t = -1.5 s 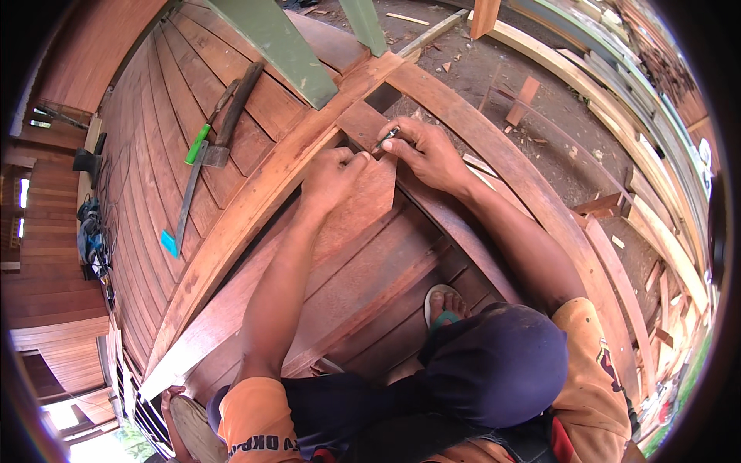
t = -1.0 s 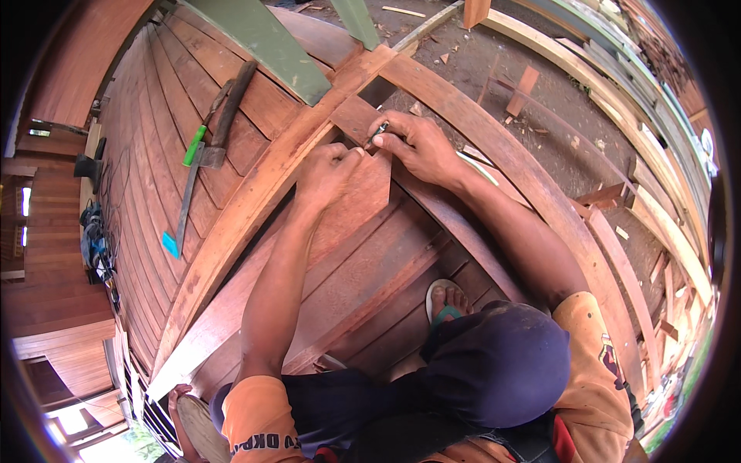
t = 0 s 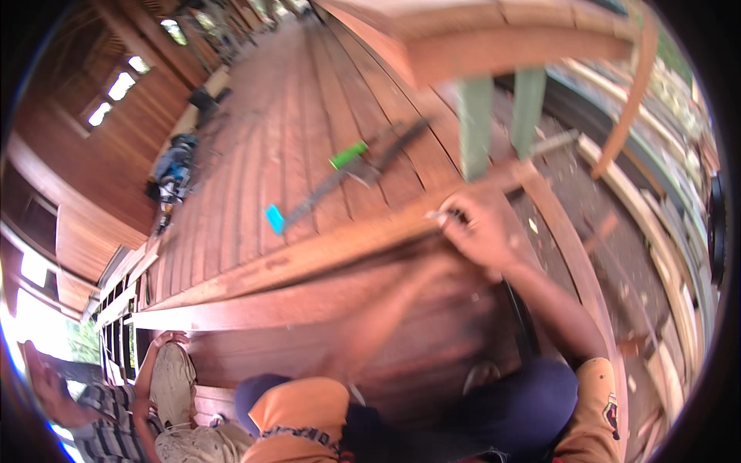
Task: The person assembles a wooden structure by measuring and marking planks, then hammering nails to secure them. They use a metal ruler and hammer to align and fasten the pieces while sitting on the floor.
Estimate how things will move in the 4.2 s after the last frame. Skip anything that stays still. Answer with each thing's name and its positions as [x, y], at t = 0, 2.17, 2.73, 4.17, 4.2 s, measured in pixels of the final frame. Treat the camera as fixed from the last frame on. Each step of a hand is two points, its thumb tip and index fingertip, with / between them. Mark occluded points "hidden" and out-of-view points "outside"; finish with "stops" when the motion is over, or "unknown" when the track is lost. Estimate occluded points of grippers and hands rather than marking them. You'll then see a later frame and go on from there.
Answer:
long reddish wooden plank: [295, 304] [322, 312] [314, 303] [335, 320] [314, 322]
small marking pencil: [443, 215] [296, 209] hidden hidden hidden
left hand: [482, 257]/[474, 246] [444, 266]/[420, 252] [387, 270]/[356, 259] [509, 222]/[476, 224] [486, 233]/[453, 238]
right hand: [442, 218]/[445, 216] outside [492, 1]/outside [647, 94]/[645, 70] [642, 76]/[638, 48]

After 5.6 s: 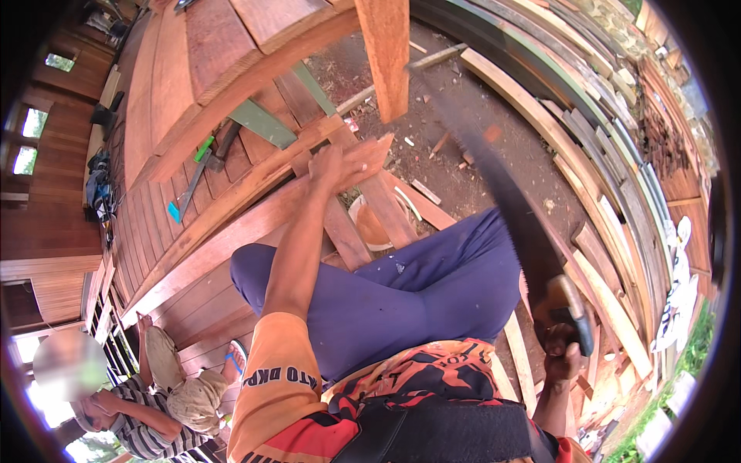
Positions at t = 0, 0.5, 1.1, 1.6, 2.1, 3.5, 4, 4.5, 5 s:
hand saw with black handle: [527, 237] [468, 252] [430, 222] [420, 216] [402, 197] [396, 170] [412, 201] [399, 154] [405, 203]
left hand: [363, 169]/[337, 152] [365, 160]/[356, 144] [362, 133]/[350, 138] [358, 137]/[349, 143] [356, 137]/[345, 145] [355, 154]/[340, 145] [357, 172]/[342, 152] [366, 174]/[350, 150] [369, 174]/[354, 155]
right hand: [575, 350]/[570, 317] [472, 324]/[497, 285] [441, 302]/[461, 266] [436, 301]/[453, 264] [432, 280]/[445, 242] [411, 243]/[422, 204] [427, 280]/[438, 238] [419, 245]/[425, 205] [426, 255]/[433, 219]

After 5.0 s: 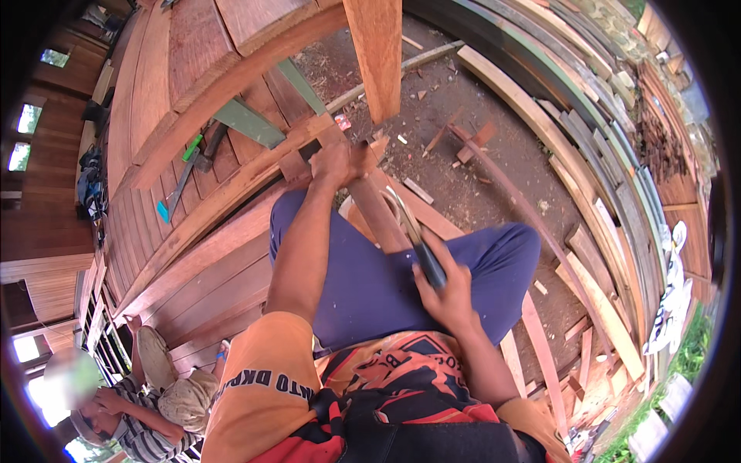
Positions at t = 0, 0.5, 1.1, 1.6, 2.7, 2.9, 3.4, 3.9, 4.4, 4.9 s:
long reddish wooden plank: [228, 237] [232, 237] [223, 238] [238, 231] [231, 235] [230, 232] [228, 234] [240, 227] [229, 238] [228, 239]
hand saw with black handle: [399, 211] [409, 217] [407, 202] [389, 149] [416, 218] [387, 158] [407, 213] [407, 216] [403, 175] [392, 148]
left hand: [363, 176]/[348, 156] [356, 175]/[337, 159] [364, 175]/[348, 152] [373, 175]/[357, 151] [367, 172]/[350, 151] [370, 172]/[354, 152] [362, 175]/[344, 153] [351, 170]/[332, 152] [352, 164]/[337, 147] [348, 161]/[334, 145]
right hand: [418, 265]/[427, 229] [428, 308]/[441, 269] [427, 261]/[436, 223] [419, 221]/[426, 188] [443, 284]/[452, 251] [421, 228]/[426, 194] [423, 266]/[431, 229] [418, 288]/[429, 246] [406, 255]/[417, 213] [396, 228]/[404, 181]

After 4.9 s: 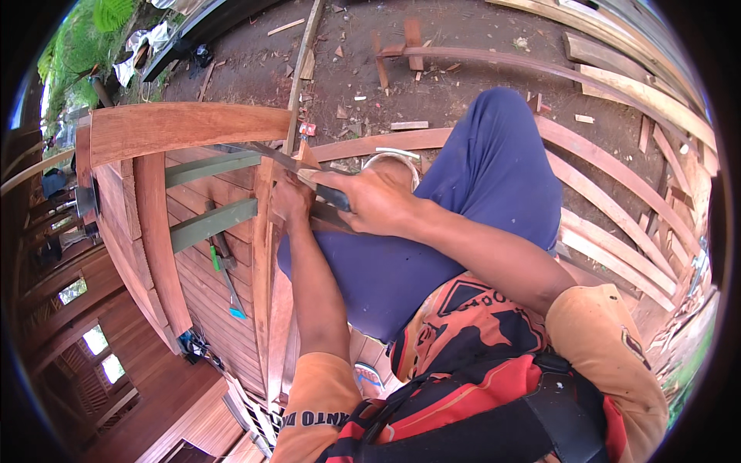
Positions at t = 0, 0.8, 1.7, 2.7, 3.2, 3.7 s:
hand saw with black handle: [289, 163] [286, 159] [294, 166] [326, 191] [277, 163] [319, 166]
left hand: [311, 174]/[293, 172] [312, 180]/[294, 177] [320, 176]/[295, 178] [321, 180]/[295, 179] stops
right hand: [357, 211]/[324, 174] [349, 213]/[320, 177] [372, 216]/[342, 181] [394, 228]/[363, 193] [359, 211]/[330, 178] [383, 201]/[370, 159]

